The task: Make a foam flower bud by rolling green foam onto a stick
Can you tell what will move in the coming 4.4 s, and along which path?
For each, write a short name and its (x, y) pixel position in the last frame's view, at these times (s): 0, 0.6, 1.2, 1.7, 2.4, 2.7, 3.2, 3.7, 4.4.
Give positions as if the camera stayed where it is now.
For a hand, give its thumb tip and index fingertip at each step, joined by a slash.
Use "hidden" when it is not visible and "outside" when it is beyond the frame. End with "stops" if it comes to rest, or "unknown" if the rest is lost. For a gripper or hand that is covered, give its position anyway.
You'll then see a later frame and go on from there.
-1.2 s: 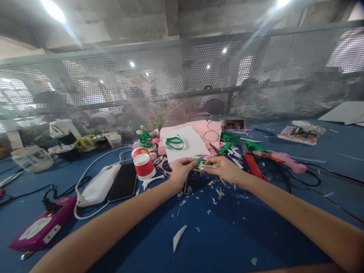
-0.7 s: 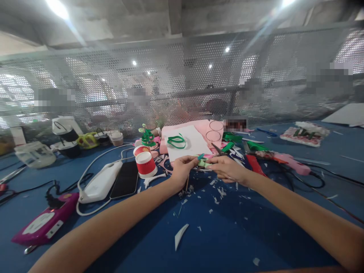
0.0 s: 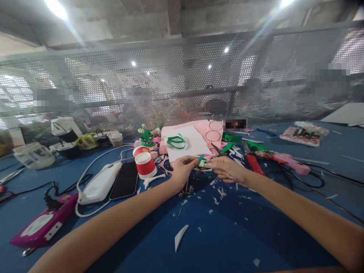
light green foam strip: (204, 163) (211, 166) (211, 165) (209, 164) (209, 164) (212, 167) (208, 163) (213, 168) (211, 167)
left hand: (202, 160)/(202, 161) (206, 163)/(205, 163) (204, 162)/(204, 162) (205, 163)/(205, 164) (210, 173)/(209, 163) (207, 168)/(206, 162) (204, 163)/(204, 158) (207, 169)/(206, 159) (204, 165)/(203, 160)
right hand: (206, 164)/(205, 169) (204, 173)/(203, 170) (203, 172)/(209, 172) (205, 172)/(198, 171) (204, 178)/(211, 182) (204, 177)/(211, 179) (205, 171)/(207, 181) unknown

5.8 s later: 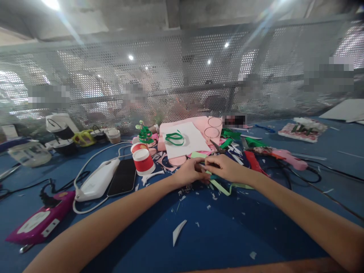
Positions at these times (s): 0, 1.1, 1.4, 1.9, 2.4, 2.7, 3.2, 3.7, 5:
light green foam strip: (218, 186) (218, 182) (211, 166) (228, 176) (233, 179) (236, 179) (235, 180) (235, 181) (213, 173)
left hand: (215, 180)/(213, 168) (213, 174)/(211, 164) (205, 162)/(201, 157) (200, 158)/(198, 159) (200, 157)/(199, 159) (200, 158)/(199, 160) (202, 158)/(199, 162) (201, 157)/(197, 162) (198, 155)/(198, 158)
right hand: (205, 167)/(213, 172) (205, 162)/(212, 167) (203, 172)/(209, 172) (203, 162)/(211, 177) (205, 165)/(211, 179) (205, 165)/(206, 173) (204, 170)/(204, 174) (205, 167)/(202, 173) (199, 162)/(205, 169)

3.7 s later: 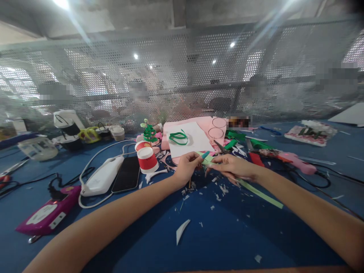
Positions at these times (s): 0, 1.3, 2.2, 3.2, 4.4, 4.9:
light green foam strip: (241, 182) (219, 174) (238, 183) (244, 183) (224, 173) (223, 170)
left hand: (207, 157)/(202, 161) (203, 155)/(203, 157) (206, 158)/(203, 160) (206, 158)/(204, 159) (208, 161)/(210, 157) (208, 158)/(208, 155)
right hand: (210, 167)/(207, 173) (205, 162)/(210, 168) (206, 165)/(213, 173) (210, 167)/(215, 175) (207, 164)/(212, 167) (209, 163)/(211, 166)

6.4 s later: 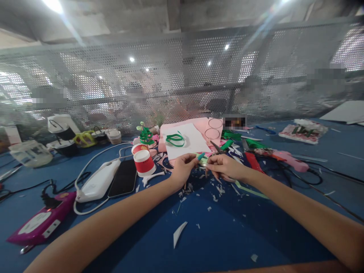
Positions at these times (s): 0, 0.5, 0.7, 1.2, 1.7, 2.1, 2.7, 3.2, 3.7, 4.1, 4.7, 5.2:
light green foam strip: (237, 184) (233, 182) (232, 182) (230, 182) (228, 181) (215, 188) (213, 191) (214, 191) (212, 191) (214, 190) (218, 182) (225, 182)
left hand: (202, 159)/(201, 159) (201, 158)/(199, 160) (201, 158)/(200, 159) (201, 158)/(200, 160) (202, 157)/(199, 161) (210, 168)/(206, 161) (212, 176)/(207, 158) (212, 178)/(211, 164) (207, 177)/(206, 165) (210, 178)/(209, 167) (206, 165)/(201, 161) (205, 163)/(201, 164)
right hand: (204, 166)/(208, 172) (203, 170)/(209, 174) (203, 171)/(208, 177) (203, 171)/(209, 177) (203, 167)/(209, 176) (206, 162)/(212, 170) (206, 169)/(213, 175) (207, 169)/(213, 175) (207, 170)/(214, 175) (208, 170)/(217, 175) (206, 174)/(211, 171) (208, 175)/(213, 181)

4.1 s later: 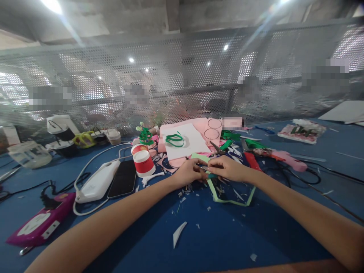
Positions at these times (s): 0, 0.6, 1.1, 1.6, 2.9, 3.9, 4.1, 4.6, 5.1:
light green foam strip: (213, 190) (218, 183) (225, 182) (223, 183) (228, 180) (231, 181) (231, 181) (228, 182) (215, 188)
left hand: (210, 178)/(208, 168) (206, 165)/(201, 161) (204, 164)/(200, 164) (204, 162)/(201, 165) (199, 157)/(202, 156) (205, 166)/(202, 160) (205, 166)/(202, 159) (205, 168)/(203, 159) (208, 178)/(208, 160)
right hand: (207, 170)/(216, 176) (206, 174)/(210, 171) (208, 175)/(212, 181) (206, 175)/(210, 182) (205, 172)/(211, 180) (206, 175)/(214, 180) (206, 175)/(214, 180) (205, 171)/(214, 174) (204, 170)/(211, 175)

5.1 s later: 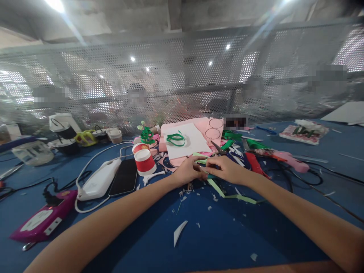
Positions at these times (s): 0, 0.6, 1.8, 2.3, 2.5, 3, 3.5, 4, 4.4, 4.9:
light green foam strip: (216, 187) (217, 186) (207, 163) (208, 165) (207, 165) (210, 166) (209, 166) (207, 165) stops
left hand: (209, 177)/(209, 159) (211, 178)/(212, 164) (205, 163)/(202, 162) (205, 165)/(204, 157) (205, 166)/(204, 154) (204, 164)/(203, 155) (204, 164)/(203, 154) (202, 159)/(200, 160) (200, 157)/(199, 159) (194, 152)/(198, 157)
right hand: (205, 169)/(212, 174) (206, 166)/(210, 172) (205, 171)/(212, 176) (204, 174)/(212, 177) (204, 175)/(212, 179) stops

